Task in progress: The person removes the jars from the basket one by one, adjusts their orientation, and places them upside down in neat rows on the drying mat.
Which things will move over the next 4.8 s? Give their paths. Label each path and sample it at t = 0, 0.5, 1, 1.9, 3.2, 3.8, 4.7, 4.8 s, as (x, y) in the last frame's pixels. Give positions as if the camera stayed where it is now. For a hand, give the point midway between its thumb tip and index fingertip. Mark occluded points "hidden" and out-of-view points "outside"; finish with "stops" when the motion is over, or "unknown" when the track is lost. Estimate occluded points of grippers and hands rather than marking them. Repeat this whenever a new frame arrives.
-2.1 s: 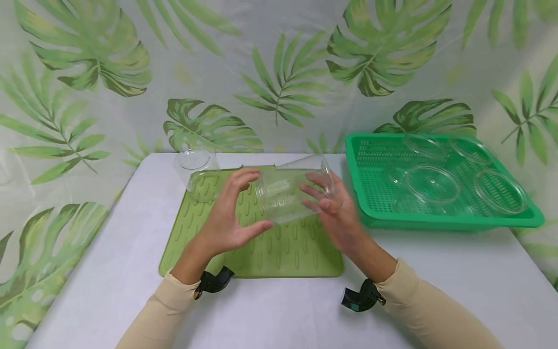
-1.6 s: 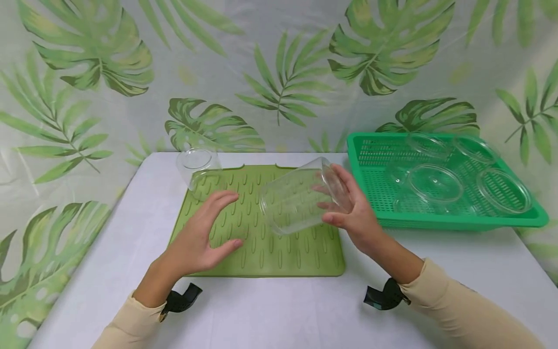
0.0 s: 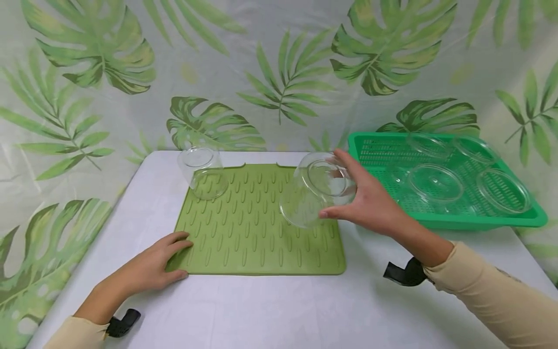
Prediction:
clear plastic jar: (315, 190) (306, 188) (281, 179) (264, 172) (252, 175) stops
right hand: (329, 179) (316, 175) (289, 166) (269, 157) (257, 160) (257, 160) (264, 148) (269, 148)

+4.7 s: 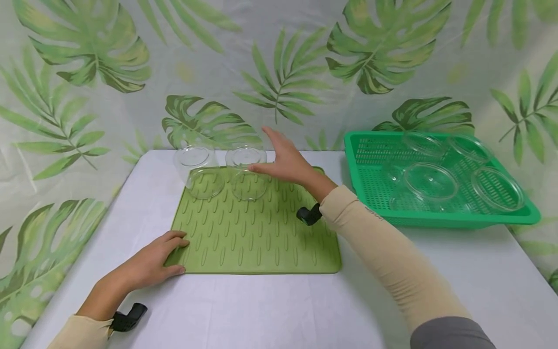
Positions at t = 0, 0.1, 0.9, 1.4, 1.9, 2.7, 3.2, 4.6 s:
clear plastic jar: (421, 193) (421, 193) (421, 193) (421, 193) (421, 193) (417, 191) (418, 190) (423, 177)
right hand: (260, 147) (265, 147) (334, 154) (396, 164) (422, 168) (426, 181) (426, 181) (431, 170)

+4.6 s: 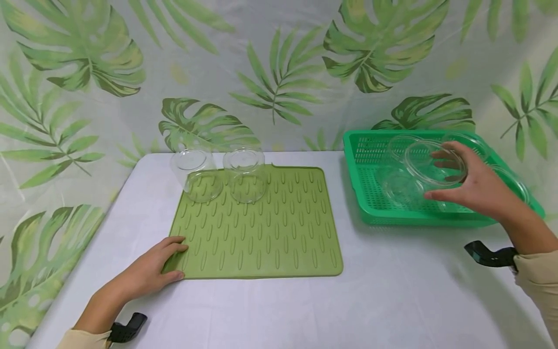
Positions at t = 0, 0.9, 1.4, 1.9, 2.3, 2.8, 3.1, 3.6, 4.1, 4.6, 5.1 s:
clear plastic jar: (425, 176) (418, 164) (412, 164) (404, 165) (400, 158) (393, 161) (380, 162) (356, 162) (308, 167) (290, 181) (284, 192)
left hand: (193, 258) (193, 258) (193, 258) (192, 257) (180, 246) (178, 226) (198, 212) (237, 189) (260, 182) (265, 180) (273, 187)
right hand: (432, 169) (427, 156) (418, 156) (412, 155) (405, 150) (394, 153) (380, 152) (356, 157) (312, 162) (288, 179) (282, 193)

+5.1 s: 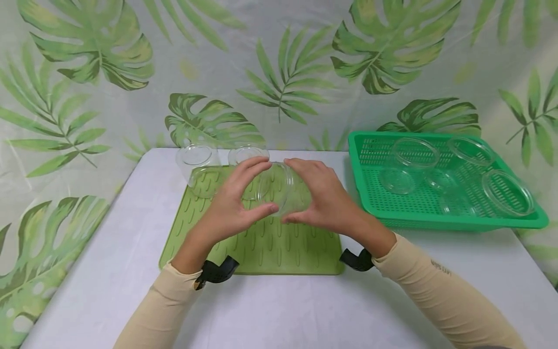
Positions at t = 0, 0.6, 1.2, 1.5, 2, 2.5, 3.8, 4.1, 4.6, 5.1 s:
clear plastic jar: (290, 190) (288, 193) (289, 194) (291, 196) (294, 197) (295, 193) (302, 185) (323, 180) (341, 177) (376, 177)
left hand: (278, 185) (287, 193) (290, 197) (291, 199) (282, 198) (276, 191) (274, 191) (250, 211) (215, 226) (199, 239)
right hand: (287, 191) (286, 195) (290, 199) (294, 200) (307, 199) (313, 183) (332, 172) (351, 168) (365, 166) (397, 169)

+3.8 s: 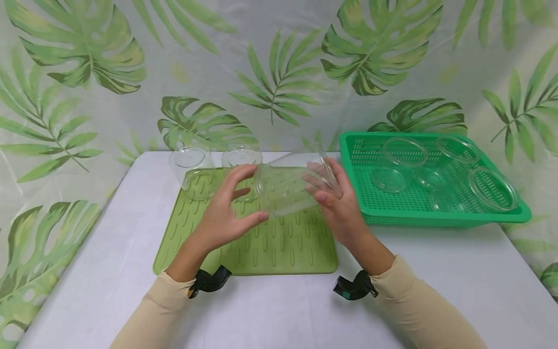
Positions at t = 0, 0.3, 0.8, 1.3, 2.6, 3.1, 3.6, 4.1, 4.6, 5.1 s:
clear plastic jar: (295, 184) (315, 179) (332, 176) (366, 176) (354, 171) (321, 163) (304, 173) (298, 172) (290, 173) (289, 173)
left hand: (267, 192) (244, 211) (210, 227) (194, 241) (196, 255) stops
right hand: (323, 171) (341, 167) (355, 165) (386, 167) (368, 161) (332, 149) (312, 158) (307, 159) (299, 160) unknown

